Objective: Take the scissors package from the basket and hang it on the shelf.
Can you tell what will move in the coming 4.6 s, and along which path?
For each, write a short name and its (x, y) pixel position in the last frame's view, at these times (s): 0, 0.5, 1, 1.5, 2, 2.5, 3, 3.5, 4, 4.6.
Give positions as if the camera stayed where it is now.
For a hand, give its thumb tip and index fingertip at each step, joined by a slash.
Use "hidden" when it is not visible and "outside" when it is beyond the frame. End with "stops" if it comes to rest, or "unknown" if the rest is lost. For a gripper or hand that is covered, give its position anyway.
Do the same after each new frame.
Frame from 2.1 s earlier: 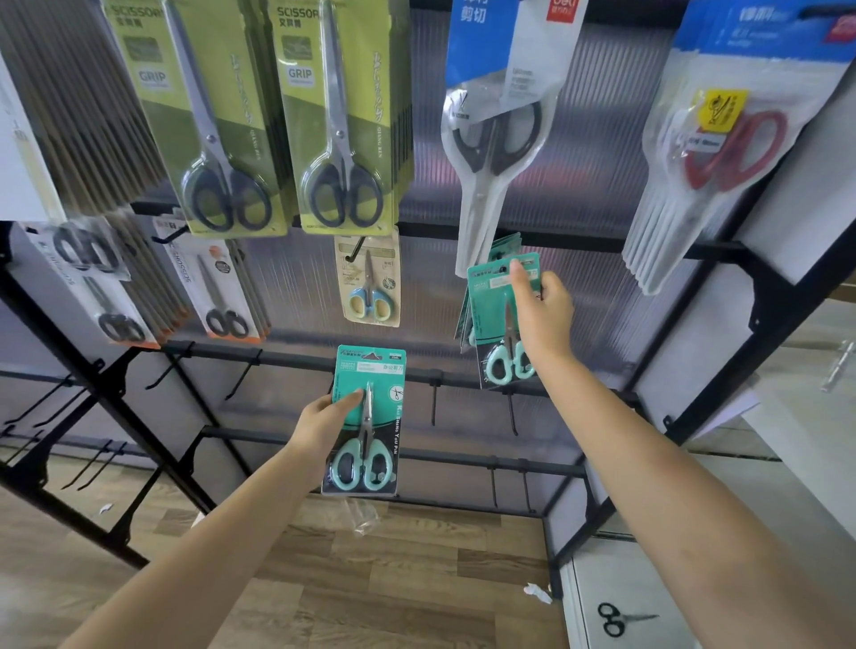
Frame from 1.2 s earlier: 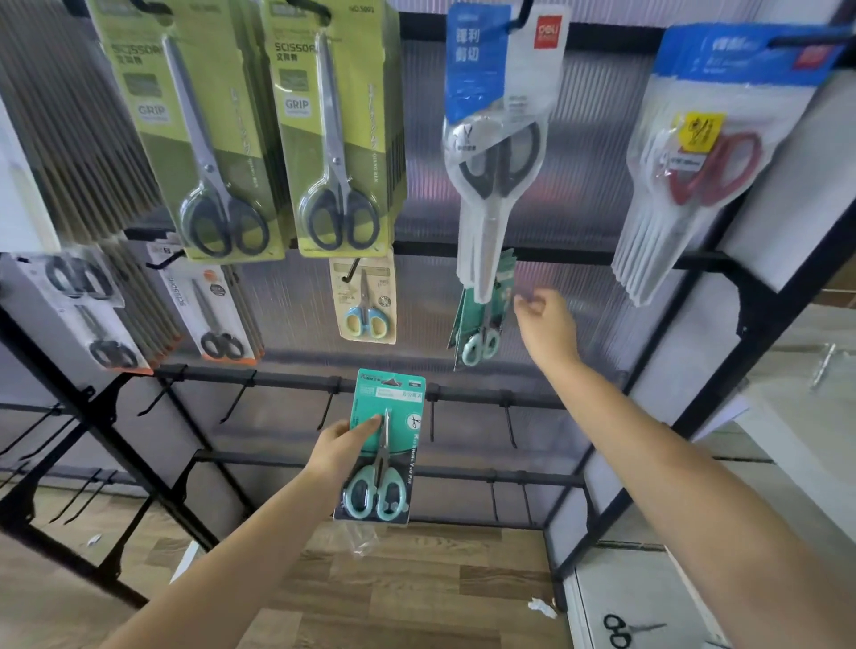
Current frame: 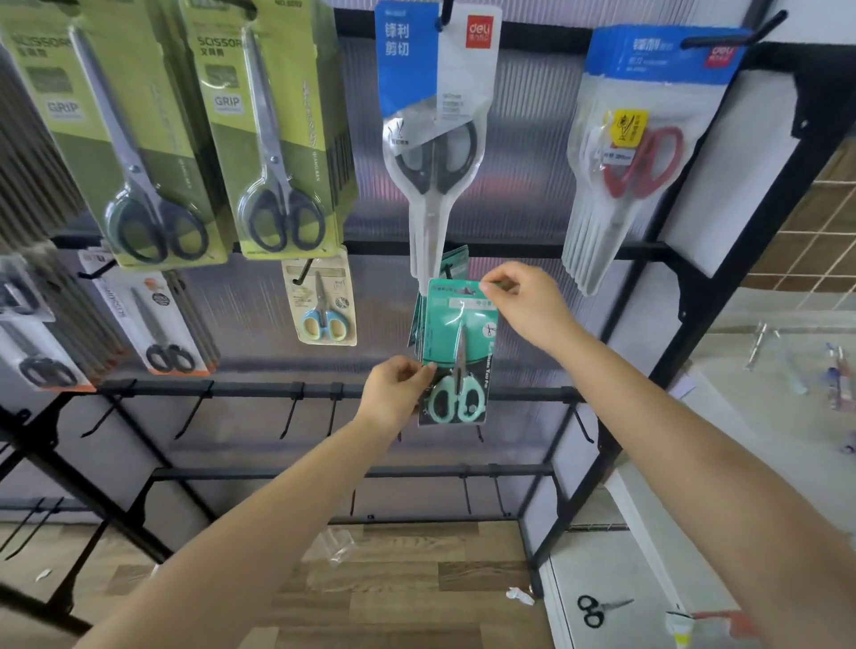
teal scissors package: (457, 352) (443, 338) (445, 313) stops
left hand: (431, 363)/(428, 379) (418, 348)/(417, 364) (418, 323)/(420, 338) (404, 339)/(403, 350) (507, 395)/(491, 415) outside outside outside outside outside
right hand: (482, 283)/(478, 283) (464, 273)/(461, 273) (461, 260)/(465, 258) (481, 279)/(480, 261) (607, 397)/(615, 371) outside outside outside outside outside

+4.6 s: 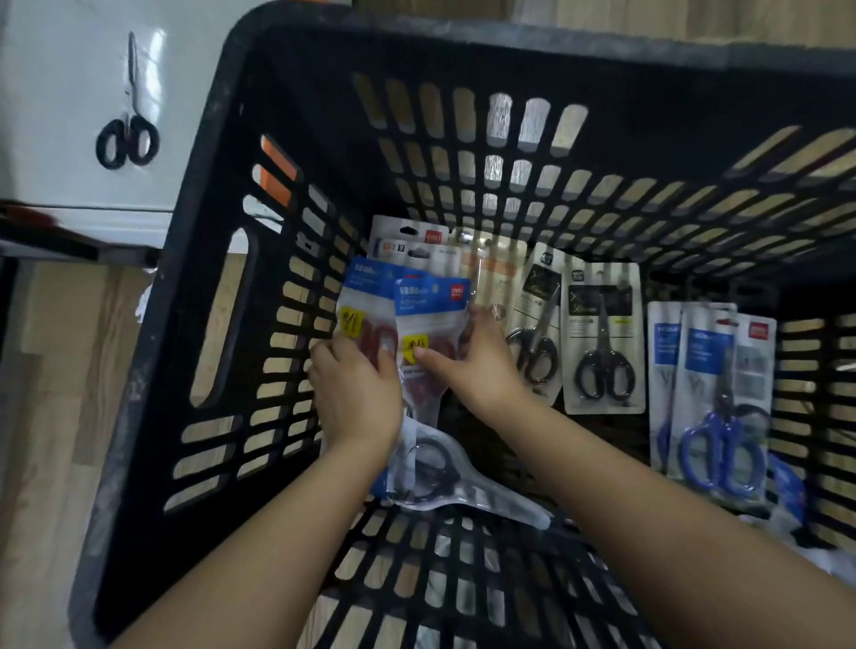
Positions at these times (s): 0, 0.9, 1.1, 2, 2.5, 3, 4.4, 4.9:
red scissors in blue-topped pouch: (429, 341) (474, 359) (515, 305) hidden hidden hidden hidden hidden
red scissors in blue-topped pouch: (365, 321) (381, 341) (340, 307) hidden hidden hidden hidden hidden
left hand: (381, 343)/(345, 338) (390, 335)/(385, 315) (351, 278)/(346, 260) unknown
right hand: (407, 351)/(447, 313) (479, 352)/(482, 338) (528, 271)/(535, 260) unknown

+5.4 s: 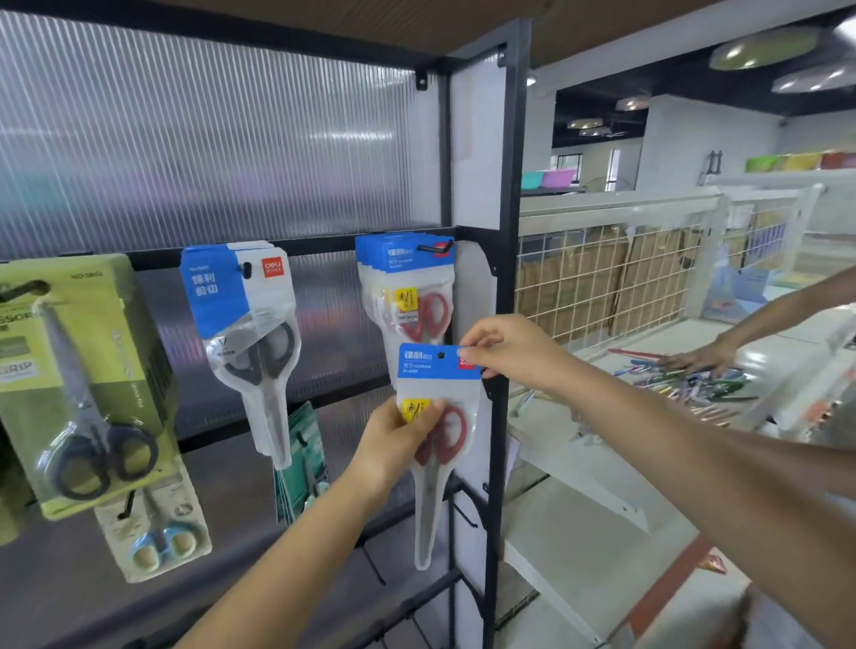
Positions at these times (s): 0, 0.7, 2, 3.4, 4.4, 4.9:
red scissors in blue-topped pouch: (439, 431) (458, 328) (420, 313) hidden hidden hidden
left hand: (440, 400)/(442, 402) (441, 322)/(428, 330) (413, 321)/(397, 314) outside outside outside
right hand: (457, 350)/(458, 352) (470, 236)/(465, 239) (483, 274)/(484, 242) outside outside outside

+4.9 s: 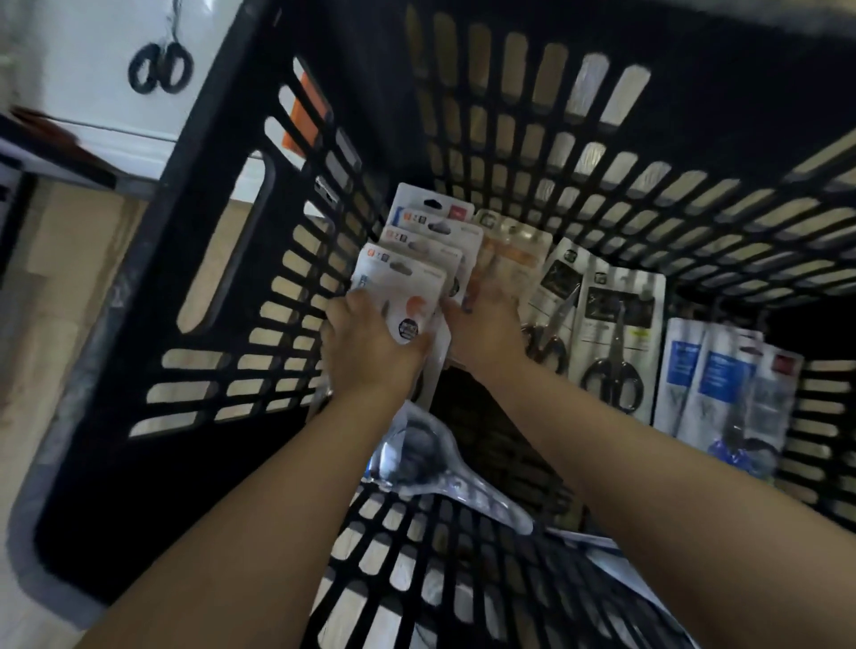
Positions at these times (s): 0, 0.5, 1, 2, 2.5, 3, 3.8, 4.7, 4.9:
white and orange scissors package: (445, 248) (508, 264) (579, 304) hidden hidden hidden hidden hidden hidden
white and orange scissors package: (392, 314) (411, 334) (378, 305) hidden hidden hidden hidden hidden hidden
left hand: (431, 326)/(366, 296) (430, 335)/(382, 317) (364, 288)/(365, 285) unknown
right hand: (435, 287)/(445, 287) (476, 295)/(475, 299) (605, 258)/(591, 285) unknown

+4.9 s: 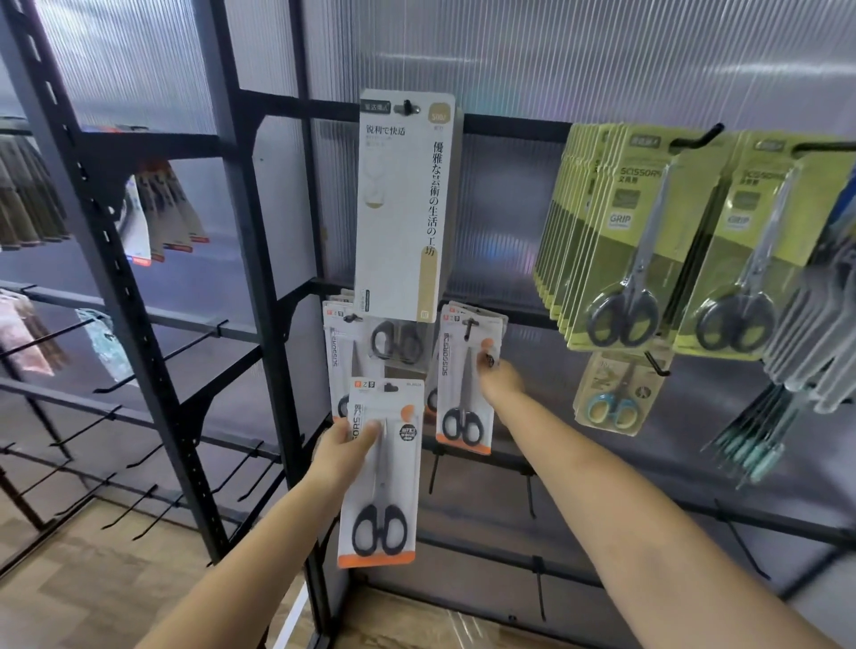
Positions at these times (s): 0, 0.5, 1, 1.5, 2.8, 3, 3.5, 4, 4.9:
white and orange scissors package: (467, 381) (465, 354) (465, 354) (465, 354) hidden hidden hidden hidden hidden
white and orange scissors package: (381, 471) (423, 467) (470, 456) (465, 412) (460, 373) stops
left hand: (376, 419)/(377, 429) (420, 417)/(421, 426) (448, 457)/(432, 463) (443, 407)/(427, 416) (466, 423)/(455, 419) (523, 454)/(510, 444) outside outside outside
right hand: (483, 346)/(478, 375) (475, 374)/(480, 347) (492, 381)/(490, 381) (489, 336)/(487, 328) (510, 401)/(501, 344) (561, 459)/(560, 399) outside unknown

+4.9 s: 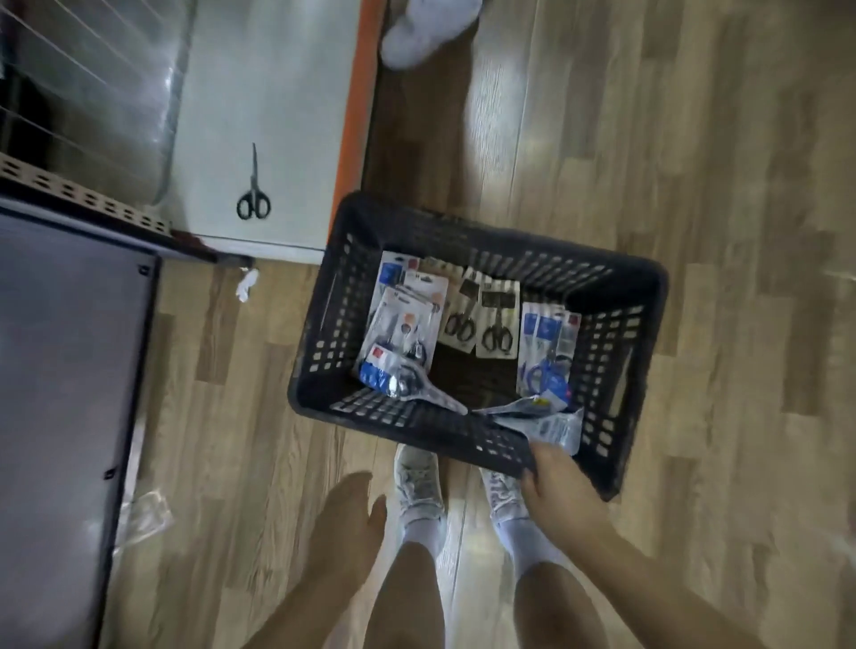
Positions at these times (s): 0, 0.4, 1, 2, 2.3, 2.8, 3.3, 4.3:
white and orange scissors package: (427, 305) (427, 305) (427, 305) (449, 317) (346, 228) hidden hidden hidden
white and orange scissors package: (395, 328) (395, 328) (397, 324) (370, 296) (231, 251) hidden hidden hidden
left hand: (378, 486)/(365, 458) (390, 367)/(386, 368) (402, 335)/(387, 334) (358, 282)/(354, 274) (189, 219)/(187, 222) unknown
right hand: (525, 469)/(518, 456) (488, 361)/(493, 348) (432, 323)/(440, 326) (472, 299)/(463, 297) (373, 176)/(371, 189) unknown

